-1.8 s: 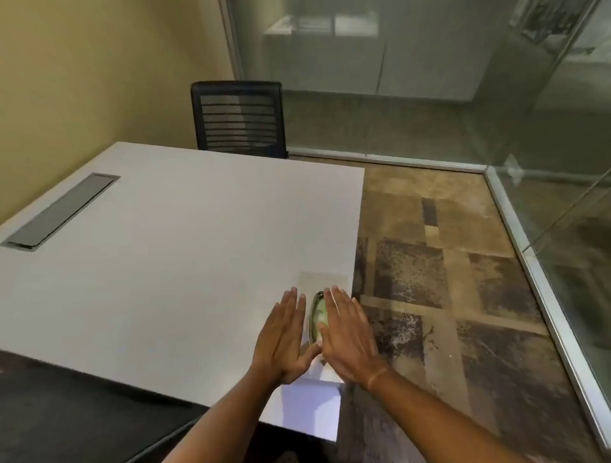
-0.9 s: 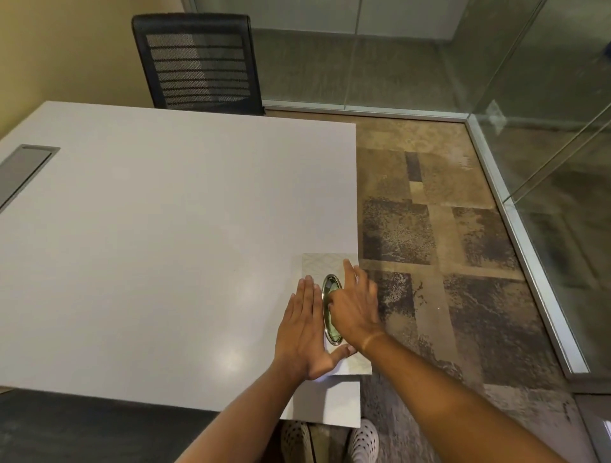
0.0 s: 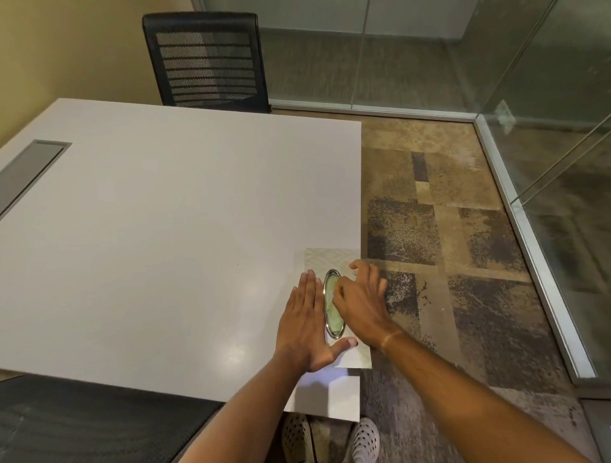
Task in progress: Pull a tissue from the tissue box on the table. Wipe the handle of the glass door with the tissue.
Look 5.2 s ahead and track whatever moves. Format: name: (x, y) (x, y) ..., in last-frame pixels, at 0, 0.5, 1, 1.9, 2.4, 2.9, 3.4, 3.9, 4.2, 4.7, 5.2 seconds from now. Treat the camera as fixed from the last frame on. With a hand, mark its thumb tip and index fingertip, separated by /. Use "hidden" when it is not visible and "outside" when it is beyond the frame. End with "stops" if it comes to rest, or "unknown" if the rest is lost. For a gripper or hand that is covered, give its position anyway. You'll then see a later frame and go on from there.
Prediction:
white tissue: hidden (334, 293) (351, 281) (383, 218) (386, 221) (389, 237) (387, 227) (389, 201) (391, 212) (398, 215) (498, 241)
left hand: (357, 336)/(320, 279) (355, 336)/(318, 279) (357, 332)/(320, 275) (359, 211)/(359, 216) (363, 222)/(370, 230) (383, 219)/(397, 213) (383, 211)/(394, 211) (354, 185)/(359, 193) (348, 174)/(353, 183) (356, 171)/(360, 179) (478, 211)/(467, 158)
right hand: (339, 287)/(339, 295) (339, 281)/(340, 286) (359, 260)/(356, 268) (406, 205)/(412, 189) (407, 209)/(412, 176) (402, 204)/(397, 175) (391, 202)/(394, 189) (416, 187)/(406, 191) (431, 178)/(419, 192) (421, 191)/(418, 192) (527, 216)/(511, 219)

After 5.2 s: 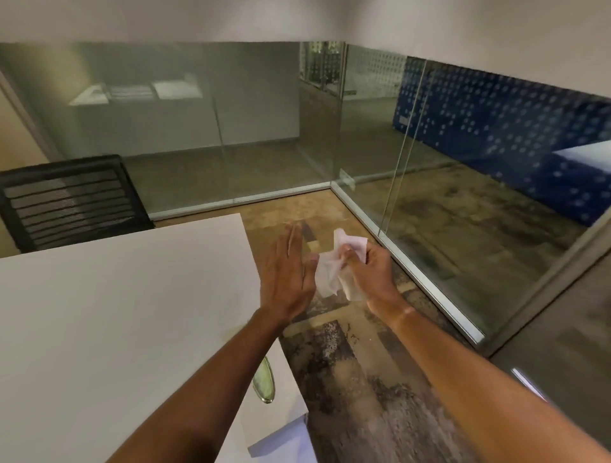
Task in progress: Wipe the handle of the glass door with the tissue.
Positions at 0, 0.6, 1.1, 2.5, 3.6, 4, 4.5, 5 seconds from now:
white tissue: (338, 266) (540, 276) outside outside outside outside outside outside
left hand: (315, 253)/(298, 224) (500, 256)/(487, 209) outside outside outside outside outside outside
right hand: (344, 246)/(338, 250) (559, 258)/(555, 269) outside outside outside outside outside outside

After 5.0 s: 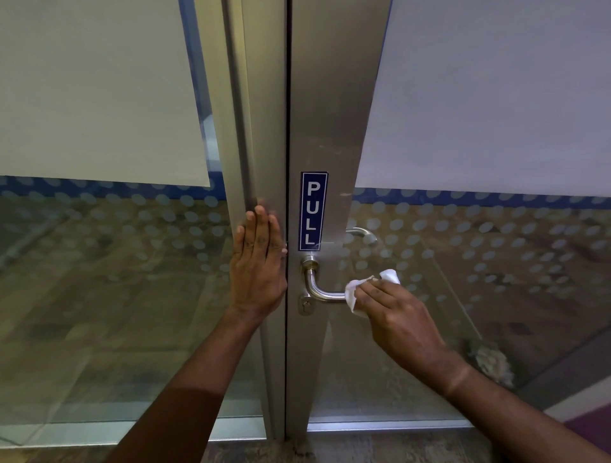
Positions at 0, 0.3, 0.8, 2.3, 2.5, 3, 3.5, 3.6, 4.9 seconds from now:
white tissue: (367, 289) (369, 288) (379, 284) (320, 363) (311, 342) (327, 286) (302, 259) (300, 259) (312, 268)
right hand: (372, 297)/(355, 300) (372, 297)/(364, 296) (389, 290)/(377, 285) (316, 330)/(313, 350) (317, 348)/(315, 361) (325, 289)/(324, 263) (307, 271)/(309, 269) (304, 270)/(308, 274) (314, 265)/(316, 263)

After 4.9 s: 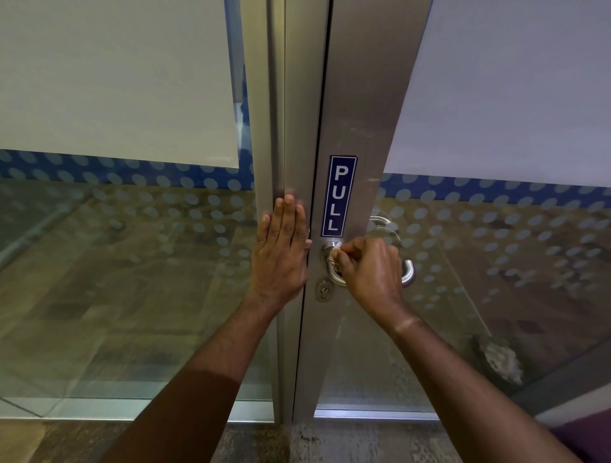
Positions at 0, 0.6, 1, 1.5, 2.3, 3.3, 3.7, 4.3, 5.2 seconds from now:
white tissue: (334, 255) (337, 287) (349, 260) (320, 313) (315, 261) (341, 273) (334, 275) (320, 283) (418, 285)
right hand: (336, 251)/(338, 250) (342, 258)/(342, 266) (367, 244)/(360, 240) (318, 308)/(326, 297) (310, 262)/(318, 258) (338, 265)/(341, 262) (336, 263)/(337, 260) (320, 276)/(334, 267) (407, 284)/(410, 267)

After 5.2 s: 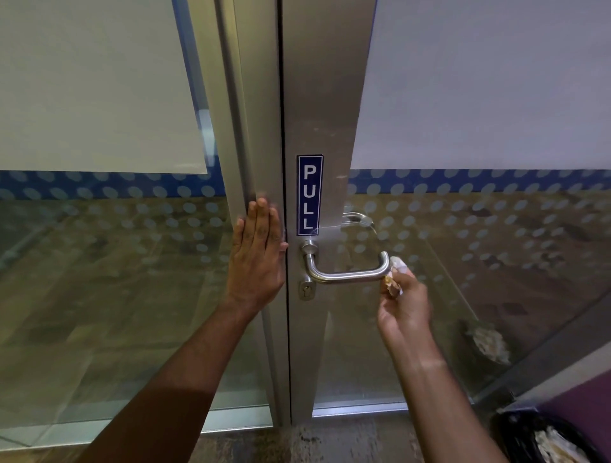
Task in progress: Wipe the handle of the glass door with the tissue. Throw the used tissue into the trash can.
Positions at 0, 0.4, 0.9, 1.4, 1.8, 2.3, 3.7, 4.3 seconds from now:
white tissue: (395, 276) (400, 249) (327, 277) (408, 260) (417, 253) (446, 268) outside outside
left hand: (280, 238)/(267, 202) (280, 240)/(270, 202) (280, 241)/(268, 201) (278, 242)/(268, 202) (287, 249)/(271, 204) (376, 285)/(368, 228) outside outside
right hand: (385, 275)/(387, 259) (400, 245)/(395, 235) (342, 290)/(321, 279) (422, 272)/(402, 258) (426, 264)/(417, 246) (442, 272)/(440, 258) outside outside

